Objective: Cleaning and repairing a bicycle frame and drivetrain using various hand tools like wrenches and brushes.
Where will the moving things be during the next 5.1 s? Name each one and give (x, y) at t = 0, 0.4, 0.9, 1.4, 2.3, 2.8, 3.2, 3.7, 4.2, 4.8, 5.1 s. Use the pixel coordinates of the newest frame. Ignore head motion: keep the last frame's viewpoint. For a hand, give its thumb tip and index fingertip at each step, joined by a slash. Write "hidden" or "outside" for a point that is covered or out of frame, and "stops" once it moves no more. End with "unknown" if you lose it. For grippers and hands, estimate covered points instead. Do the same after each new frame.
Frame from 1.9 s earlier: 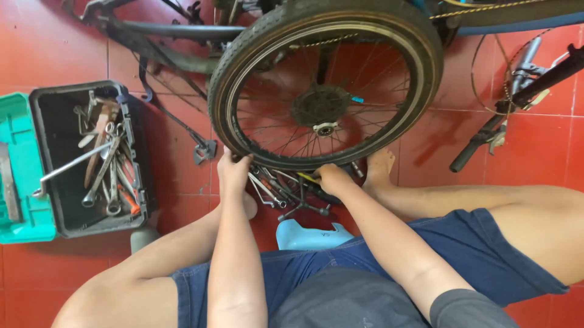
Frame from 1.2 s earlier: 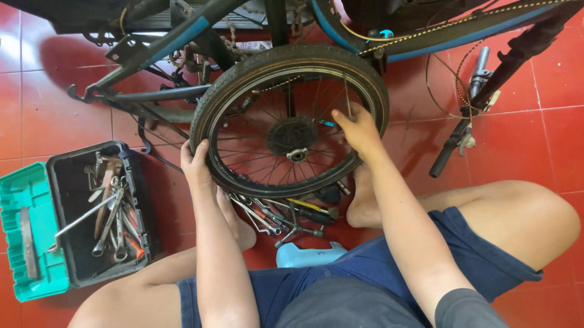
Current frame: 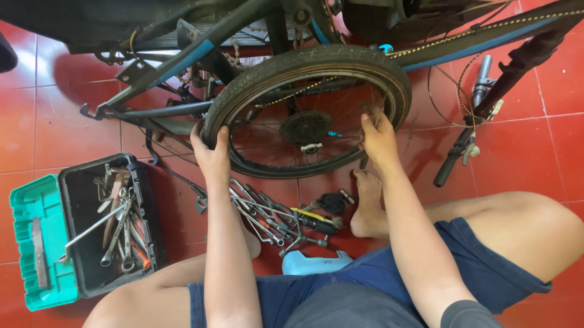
slim dark socket wrench: hidden hidden hidden hidden hidden hidden hidden hidden (300, 190) (278, 186) (289, 190)
silver ring wrench: hidden hidden (239, 209) (234, 212) (233, 207) (222, 207) stops
long silver offset ring wrench: hidden hidden (247, 195) (247, 195) (247, 195) (242, 197) (239, 194) (227, 197) stops
left hand: (225, 125)/(198, 123) (208, 166)/(205, 168) (252, 212)/(239, 212) (240, 216)/(234, 214) (259, 223)/(258, 224) (258, 216)/(256, 219) (259, 215)/(255, 220) (247, 203)/(248, 216) (278, 214)/(278, 197) (256, 220)/(264, 213) (257, 218)/(259, 212)
right hand: (363, 116)/(365, 113) (333, 138)/(335, 138) (273, 213)/(271, 205) (287, 212)/(285, 202) (287, 214)/(287, 211) (288, 222)/(281, 211) (289, 223)/(284, 212) (267, 224)/(270, 218) (316, 197)/(318, 190) (288, 201)/(292, 189) (294, 224)/(296, 212)

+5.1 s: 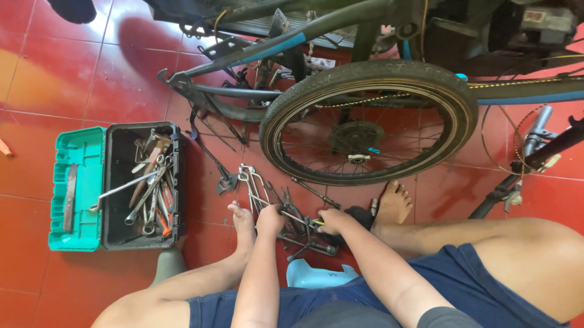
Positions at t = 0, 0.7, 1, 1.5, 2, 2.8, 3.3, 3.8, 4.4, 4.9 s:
bicycle wheel with black tire: (369, 124) (369, 124) (368, 130) (357, 138) (285, 160) (277, 192) (335, 177) (386, 190) (398, 208) (411, 202)
left hand: (283, 216)/(286, 211) (302, 142)/(299, 139) (317, 126)/(297, 130) (291, 152)/(294, 153) (213, 177)/(223, 179) (216, 183)/(229, 189) (263, 173)/(278, 179) (309, 171)/(321, 179) (360, 183)/(357, 183) (386, 172)/(377, 166)
right hand: (317, 230)/(320, 219) (380, 131)/(384, 119) (403, 124)/(419, 126) (384, 138)/(394, 133) (303, 156)/(312, 152) (300, 175)/(306, 177) (356, 164)/(359, 167) (406, 170)/(410, 180) (430, 182)/(431, 194) (444, 175)/(452, 183)

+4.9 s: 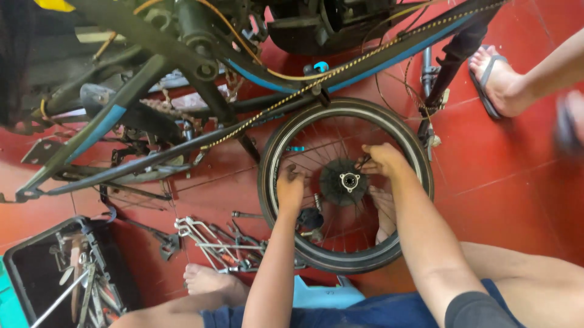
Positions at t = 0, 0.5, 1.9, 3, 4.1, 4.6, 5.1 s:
bicycle wheel with black tire: (345, 184) (346, 172) (338, 159) (344, 161) stops
quick-release bolt with blue lever: (291, 149) (291, 149) (291, 149) (233, 199) (232, 268) (236, 278) (252, 244)
left hand: (305, 171)/(297, 167) (280, 191)/(274, 195) (277, 178)/(278, 174) (233, 200)/(233, 197) (212, 299)/(198, 287) (242, 275)/(240, 276) (233, 252)/(235, 236)
right hand: (362, 146)/(375, 148) (366, 137)/(379, 142) (280, 203)/(290, 174) (275, 205)/(285, 178) (277, 256)/(273, 243) (253, 296)/(241, 257) (262, 251)/(257, 238)

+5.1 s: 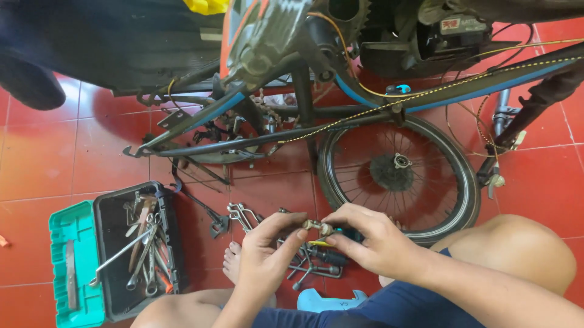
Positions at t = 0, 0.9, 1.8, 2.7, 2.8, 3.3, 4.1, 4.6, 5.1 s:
quick-release bolt with blue lever: (324, 228) (322, 244) (329, 241) (327, 248) (327, 247) (318, 250) (310, 246) (307, 247) (303, 243)
left hand: (304, 231)/(306, 219) (300, 250)/(298, 239) (302, 245)/(303, 239) (298, 246)/(294, 234) (299, 247)/(296, 236) (303, 252)/(300, 240) (292, 246)/(287, 232) (278, 243)/(272, 230) (274, 240)/(267, 226)
right hand: (328, 237)/(325, 225) (328, 245)/(330, 237) (332, 250)/(327, 236) (320, 258)/(334, 240) (323, 249)/(331, 240) (328, 240)/(326, 250) (325, 244)/(316, 237) (326, 243)/(318, 243) (329, 237)/(331, 255)

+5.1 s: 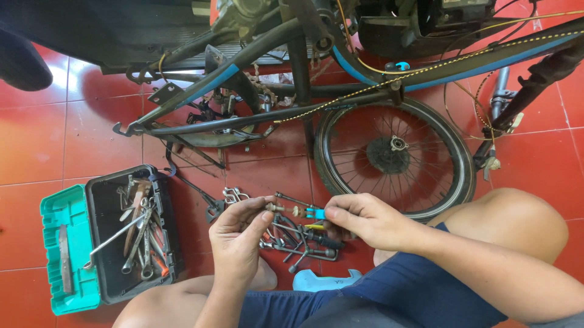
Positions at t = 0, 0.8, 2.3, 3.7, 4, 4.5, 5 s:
quick-release bolt with blue lever: (300, 211) (298, 210) (306, 239) (309, 226) (302, 233) (307, 233) (303, 229)
left hand: (270, 215)/(263, 202) (266, 213)/(260, 200) (277, 237)/(274, 222) (277, 233)/(278, 229) (270, 234)/(271, 230) stops
right hand: (326, 211)/(327, 230) (323, 214)/(318, 212) (334, 239)/(332, 255) (337, 214)/(360, 249) (325, 248)/(324, 231) (327, 250)/(325, 230) (329, 236)/(325, 233)

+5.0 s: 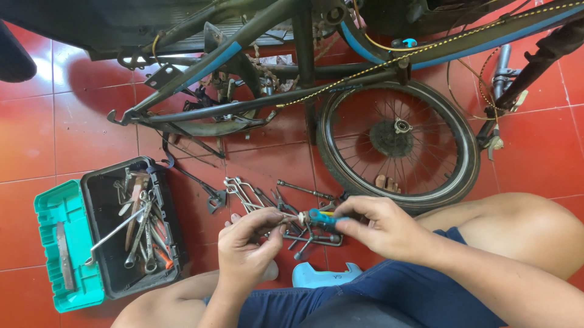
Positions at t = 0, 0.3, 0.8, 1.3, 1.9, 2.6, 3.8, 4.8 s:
quick-release bolt with blue lever: (312, 217) (314, 216) (313, 218) (315, 219) (311, 215) (310, 219) (274, 217) (289, 212)
yellow-handled pliers: (324, 215) (324, 215) (324, 215) (324, 215) (324, 215) (324, 215) (324, 215) (309, 167)
left hand: (281, 224)/(278, 218) (282, 224)/(278, 220) (282, 225)/(280, 217) (284, 224)/(281, 216) (285, 223)/(282, 214) (285, 223)/(279, 211) (279, 199)/(273, 189) (284, 213)/(290, 206)
right hand: (339, 223)/(334, 220) (338, 231)/(336, 207) (336, 231)/(332, 212) (339, 222)/(334, 211) (339, 218)/(333, 221) (343, 214)/(333, 219) (305, 205)/(306, 199) (305, 173)/(313, 167)

